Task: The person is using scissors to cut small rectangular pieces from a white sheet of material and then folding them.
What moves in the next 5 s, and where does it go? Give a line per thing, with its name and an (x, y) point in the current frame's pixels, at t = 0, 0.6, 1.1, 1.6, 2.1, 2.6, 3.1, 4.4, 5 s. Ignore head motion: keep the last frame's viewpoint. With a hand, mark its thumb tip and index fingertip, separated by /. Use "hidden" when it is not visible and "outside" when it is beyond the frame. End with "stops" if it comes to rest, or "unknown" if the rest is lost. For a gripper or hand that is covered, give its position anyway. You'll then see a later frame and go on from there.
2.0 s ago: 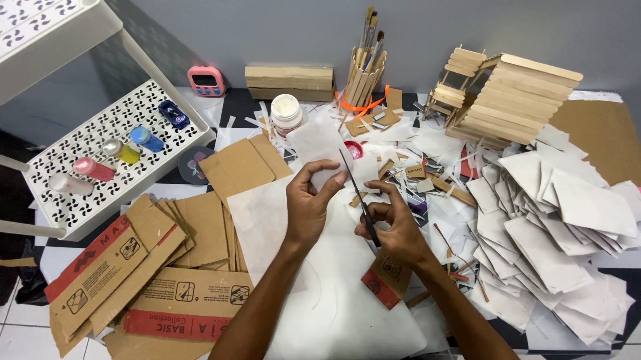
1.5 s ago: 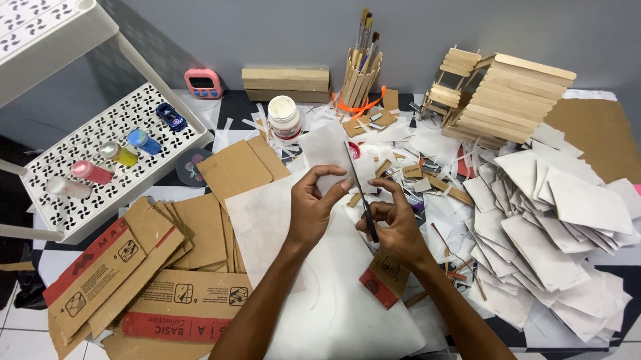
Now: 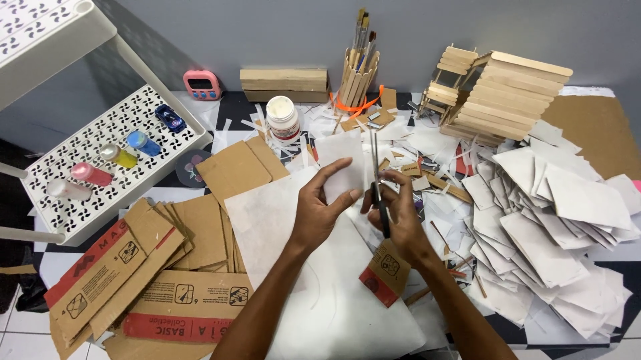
black-handled scissors: (378, 188) (366, 196) (366, 194) (382, 182) (377, 196) (387, 200) stops
white-covered cardboard rectangle: (340, 164) (339, 167) (340, 167) (347, 170) (337, 166) (356, 175) (358, 188) (336, 141) (361, 163)
left hand: (357, 190)/(346, 156) (356, 195)/(344, 158) (357, 197)/(345, 160) (362, 200)/(353, 163) (351, 187)/(350, 164) (362, 197)/(351, 186) (341, 177)/(329, 161) (343, 176)/(332, 155) (361, 195)/(354, 171)
right hand: (367, 217)/(380, 175) (358, 222)/(371, 183) (358, 220)/(373, 185) (374, 206)/(389, 174) (398, 209)/(386, 189) (387, 159)/(408, 137) (373, 162)/(404, 134) (358, 169)/(378, 140) (376, 169)/(392, 138)

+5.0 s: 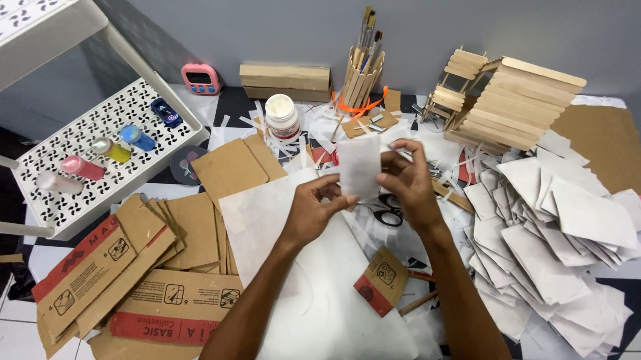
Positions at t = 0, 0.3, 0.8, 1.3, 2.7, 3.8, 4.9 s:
white-covered cardboard rectangle: (360, 169) (378, 181) (358, 210) (367, 200) (374, 192) (332, 165) (354, 182)
left hand: (359, 202)/(353, 176) (366, 214)/(367, 193) (352, 187)/(349, 190) (349, 184)/(354, 202) (371, 222)/(354, 216) (312, 164)/(311, 160) (328, 178)/(331, 183)
right hand: (375, 177)/(393, 145) (397, 164)/(423, 144) (367, 191)/(389, 161) (380, 176)/(408, 157) (390, 165)/(415, 152) (370, 178)/(388, 162) (383, 172)/(408, 158)

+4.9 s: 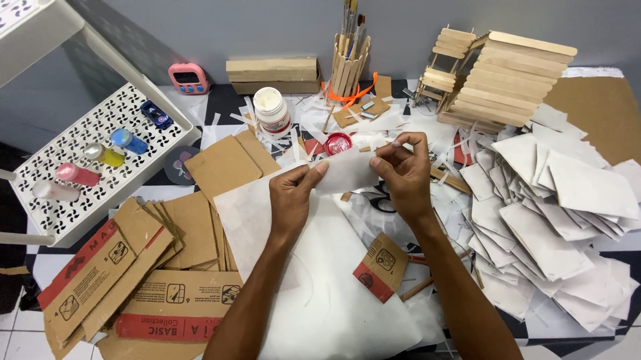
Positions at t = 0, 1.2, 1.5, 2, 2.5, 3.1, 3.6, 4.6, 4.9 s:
white-covered cardboard rectangle: (346, 171) (335, 162) (345, 153) (344, 155) (345, 162) (336, 160) (350, 162) (343, 170) (366, 180)
left hand: (320, 169)/(323, 174) (305, 160)/(312, 169) (341, 177)/(327, 150) (339, 180)/(322, 152) (334, 176)/(325, 183) (321, 173)/(326, 167) (322, 172)/(333, 166) (338, 173)/(329, 151) (345, 172)/(346, 163)
right hand: (374, 159)/(397, 143) (369, 166)/(390, 143) (380, 157)/(407, 136) (380, 158)/(402, 139) (381, 157)/(401, 137) (384, 154)/(388, 134) (376, 157)/(395, 131) (374, 189)/(390, 159) (393, 198)/(410, 168)

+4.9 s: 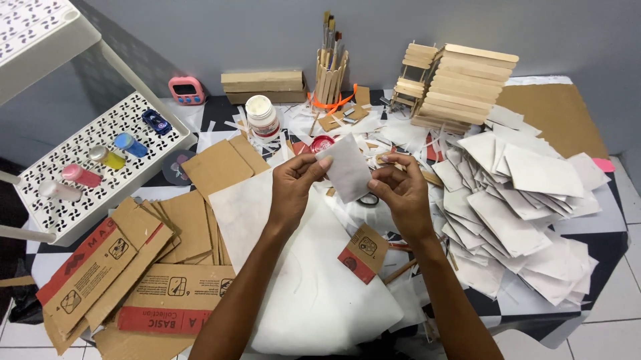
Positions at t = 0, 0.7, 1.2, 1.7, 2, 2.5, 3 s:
white-covered cardboard rectangle: (347, 168) (406, 182) (395, 152) (361, 147) (348, 141) (341, 142) (424, 147)
left hand: (328, 160)/(329, 154) (392, 160)/(393, 165) (412, 165)/(402, 167) (380, 152)/(372, 149) (365, 141)/(361, 148) (357, 138)/(354, 144) (432, 159)/(426, 163)
right hand: (371, 184)/(385, 158) (428, 202)/(446, 177) (431, 176)/(432, 176) (376, 186)/(374, 162) (395, 181)/(387, 140) (376, 205)/(375, 147) (446, 182)/(468, 143)

